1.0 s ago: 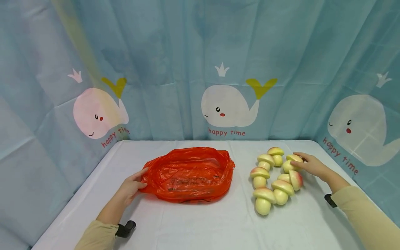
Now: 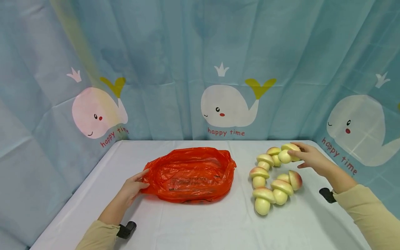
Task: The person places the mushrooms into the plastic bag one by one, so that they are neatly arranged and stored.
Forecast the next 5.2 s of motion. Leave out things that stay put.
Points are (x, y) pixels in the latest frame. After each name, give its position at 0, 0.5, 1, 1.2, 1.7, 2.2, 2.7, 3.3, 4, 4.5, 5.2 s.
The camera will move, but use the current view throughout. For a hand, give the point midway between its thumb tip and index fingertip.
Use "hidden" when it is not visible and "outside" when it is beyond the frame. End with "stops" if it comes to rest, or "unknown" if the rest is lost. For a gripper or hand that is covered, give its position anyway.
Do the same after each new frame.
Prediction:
pale yellow toy mushroom: (289, 153) (274, 147) (261, 148) (257, 149) (246, 150) (232, 151) (222, 150) (205, 148) (185, 151) (176, 156) (172, 164)
right hand: (287, 148) (272, 142) (257, 143) (254, 143) (243, 144) (229, 145) (219, 144) (203, 143) (179, 148) (170, 153) (169, 164)

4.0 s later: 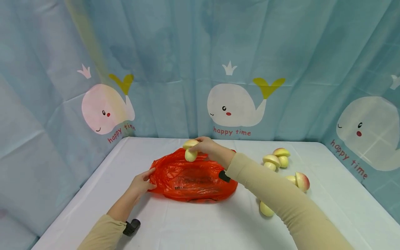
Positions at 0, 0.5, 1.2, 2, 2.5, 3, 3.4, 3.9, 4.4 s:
pale yellow toy mushroom: (191, 150) (182, 155) (178, 162) (179, 164) (176, 165) (179, 165) stops
right hand: (186, 147) (177, 151) (175, 162) (175, 165) (175, 164) (176, 161) (178, 160) (200, 142) (235, 140)

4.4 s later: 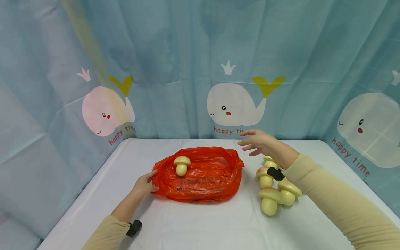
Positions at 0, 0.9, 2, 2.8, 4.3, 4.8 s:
pale yellow toy mushroom with pink cap: (300, 180) (300, 180) (300, 180) (299, 176) (250, 144) (229, 145)
right hand: (235, 140) (281, 143) (299, 175) (299, 174) (248, 138) (228, 141)

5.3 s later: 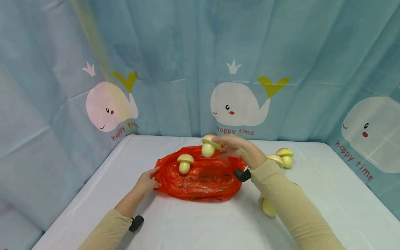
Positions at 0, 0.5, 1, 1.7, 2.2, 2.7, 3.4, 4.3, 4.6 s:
pale yellow toy mushroom with pink cap: (210, 145) (194, 150) (183, 162) (173, 174) (175, 176) (172, 177) (176, 177) stops
right hand: (208, 141) (191, 146) (178, 158) (169, 168) (169, 172) (167, 176) (172, 169) (230, 145) (248, 145)

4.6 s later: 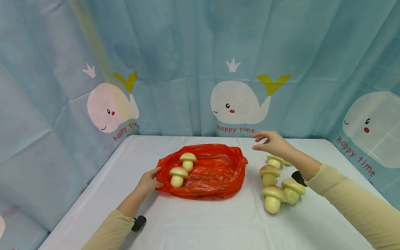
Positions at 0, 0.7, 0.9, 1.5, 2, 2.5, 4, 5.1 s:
pale yellow toy mushroom: (288, 161) (288, 161) (288, 161) (288, 161) (288, 161) (287, 154) (297, 152) (287, 149)
right hand: (249, 143) (273, 143) (276, 142) (282, 149) (284, 154) (283, 155) (294, 151) (285, 146)

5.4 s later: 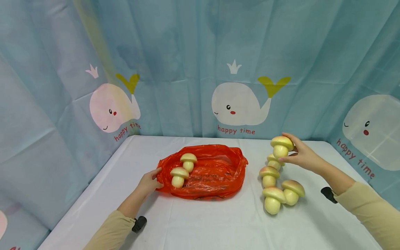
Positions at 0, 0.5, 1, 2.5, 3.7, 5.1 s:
pale yellow toy mushroom: (281, 147) (264, 146) (245, 147) (203, 141) (205, 156) (205, 161)
right hand: (279, 146) (262, 146) (241, 147) (198, 140) (200, 157) (202, 157)

